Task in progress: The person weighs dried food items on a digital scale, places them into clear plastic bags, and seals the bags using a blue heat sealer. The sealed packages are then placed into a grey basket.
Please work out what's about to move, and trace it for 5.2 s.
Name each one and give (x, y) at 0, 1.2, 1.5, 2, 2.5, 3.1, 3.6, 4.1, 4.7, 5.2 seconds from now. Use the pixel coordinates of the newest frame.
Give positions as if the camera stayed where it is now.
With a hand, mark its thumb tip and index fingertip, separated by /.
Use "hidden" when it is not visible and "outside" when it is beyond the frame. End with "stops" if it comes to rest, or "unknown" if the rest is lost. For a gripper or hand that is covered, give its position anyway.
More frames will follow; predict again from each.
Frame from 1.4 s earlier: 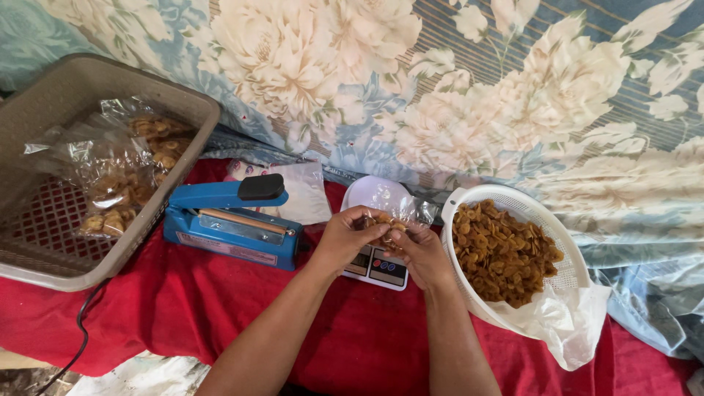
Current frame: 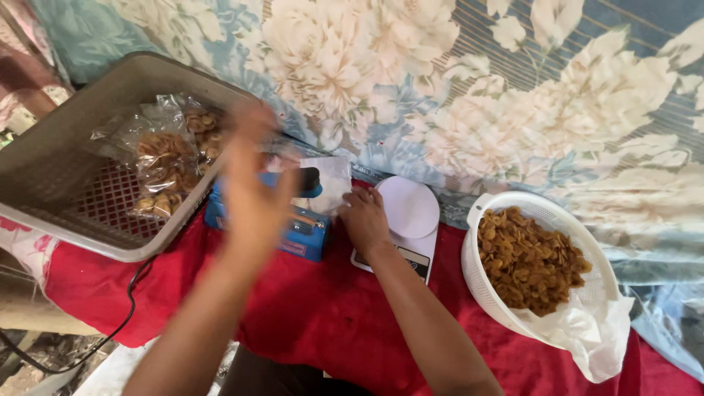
small clear plastic bag: (333, 187) (486, 242) (461, 244) (449, 245) (492, 224) (482, 225) (489, 217) (491, 231) (487, 228) (483, 235)
left hand: (290, 168)/(262, 122) (443, 229)/(460, 240) (435, 233)/(439, 235) (451, 260)/(444, 245) (485, 219)/(496, 210) (488, 236)/(490, 212) (494, 232)/(489, 205) (487, 249)/(498, 216) (483, 248)/(491, 219) (487, 246)/(484, 225)
right hand: (342, 216)/(340, 216) (503, 232)/(497, 226) (499, 235)/(495, 224) (461, 243)/(466, 238) (541, 237)/(540, 230) (504, 229)/(506, 219) (551, 266)/(550, 270) (559, 273)/(560, 274) (561, 255)/(559, 247) (508, 236)/(494, 226)

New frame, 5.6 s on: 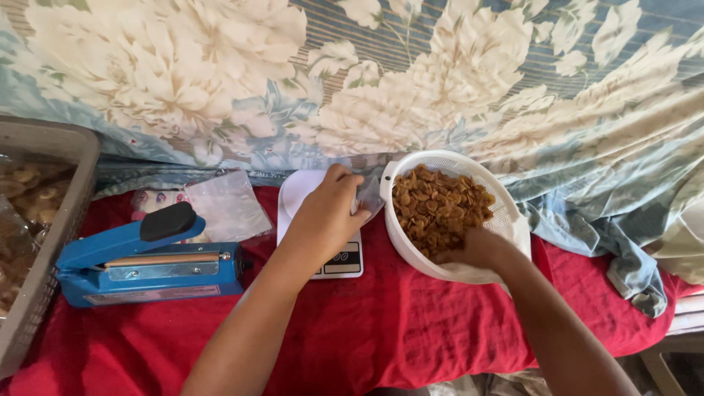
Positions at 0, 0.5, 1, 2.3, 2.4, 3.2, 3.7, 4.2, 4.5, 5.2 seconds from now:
small clear plastic bag: (370, 195) (371, 197) (370, 197) (379, 208) (378, 209) (376, 207) (374, 205) (380, 213) (379, 207) (370, 205)
left hand: (367, 214)/(360, 181) (371, 215)/(365, 183) (374, 216)/(367, 185) (379, 229)/(378, 201) (380, 228)/(380, 201) (377, 219)/(379, 194) (372, 218)/(379, 189) (383, 220)/(384, 201) (377, 219)/(382, 195) (370, 218)/(373, 189)
right hand: (440, 259)/(456, 244) (436, 261)/(452, 245) (437, 258)/(461, 210) (447, 205)/(446, 193) (450, 195)/(448, 185) (418, 188)/(411, 175) (477, 179)/(472, 175) (414, 206)/(405, 196) (466, 153)/(463, 142) (463, 176)/(459, 171)

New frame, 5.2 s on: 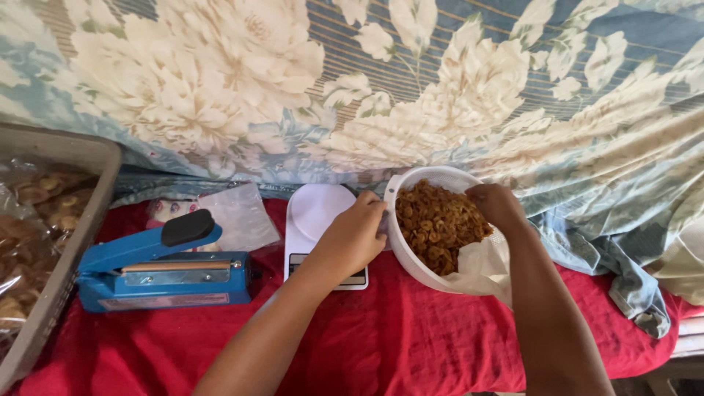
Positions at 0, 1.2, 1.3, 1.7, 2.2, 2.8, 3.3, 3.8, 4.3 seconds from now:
left hand: (382, 235)/(385, 208) (379, 232)/(382, 210) (378, 232)/(381, 208) (384, 236)/(384, 213) (380, 232)/(380, 202) (388, 244)/(390, 222) (381, 235)/(384, 206) (391, 245)/(389, 224) (386, 238)/(388, 213)
right hand: (471, 198)/(467, 193) (476, 206)/(473, 202) (478, 201)/(474, 195) (425, 210)/(417, 202) (436, 223)/(429, 218) (410, 229)/(402, 216) (452, 240)/(451, 226) (415, 222)/(411, 210) (444, 238)/(442, 226)

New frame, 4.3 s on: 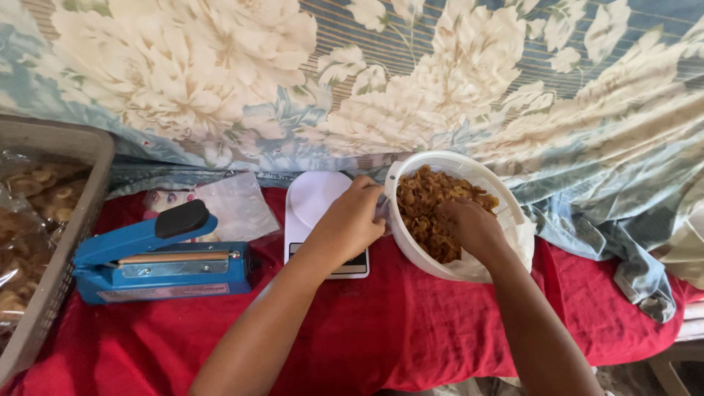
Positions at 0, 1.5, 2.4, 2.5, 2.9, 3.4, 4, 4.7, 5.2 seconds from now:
small clear plastic bag: (382, 210) (383, 214) (383, 212) (384, 210) (383, 210) (391, 237) (393, 237) (385, 217) (384, 217)
left hand: (382, 223)/(383, 197) (382, 225)/(386, 200) (384, 226)/(383, 206) (385, 226)/(383, 208) (386, 218)/(388, 203) (405, 225)/(407, 219) (402, 216)/(408, 210) (384, 208)/(394, 191) (380, 213)/(393, 190)
right hand: (443, 222)/(441, 210) (451, 188)/(451, 180) (426, 194)/(425, 188) (419, 198)/(416, 190) (418, 210)/(415, 202) (429, 211)/(430, 205) (427, 213)/(424, 209) (407, 209)/(402, 195) (444, 196)/(442, 187)

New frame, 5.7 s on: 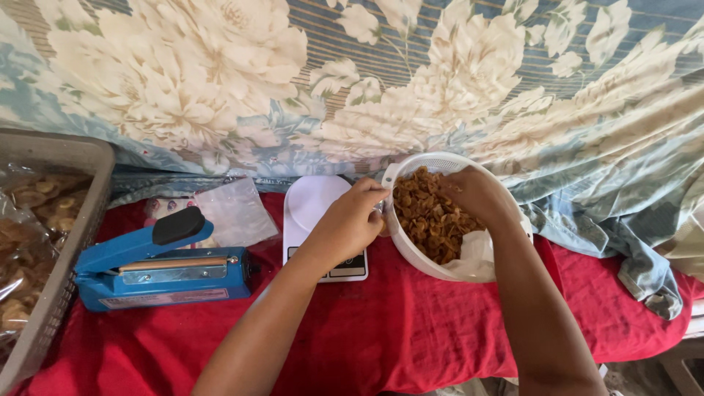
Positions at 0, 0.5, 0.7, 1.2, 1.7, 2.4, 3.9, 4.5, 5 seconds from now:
left hand: (377, 214)/(389, 191) (373, 212)/(386, 189) (372, 213)/(384, 190) (372, 213)/(383, 191) (373, 212)/(385, 192) (373, 214)/(388, 192) (382, 227)/(384, 208) stops
right hand: (444, 189)/(442, 186) (433, 210)/(425, 196) (447, 188)/(442, 177) (430, 195)/(431, 185) (424, 207)/(425, 199) (426, 205)/(428, 199) (391, 214)/(385, 210) (424, 231)/(428, 228) (412, 212)/(408, 202)

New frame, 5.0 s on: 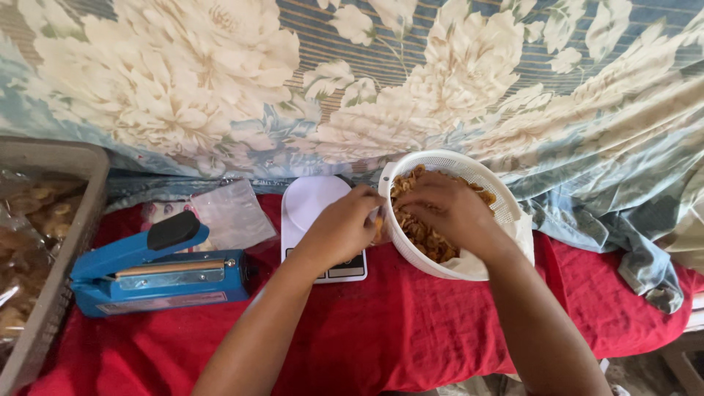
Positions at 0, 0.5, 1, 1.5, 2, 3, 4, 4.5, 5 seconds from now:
right hand: (410, 213)/(405, 202) (441, 221)/(445, 218) (424, 203)/(422, 199) (443, 213)/(441, 207) (434, 207)/(429, 196) (454, 202)/(452, 199) (441, 204)/(439, 200) (448, 214)/(451, 206) (402, 213)/(395, 203)

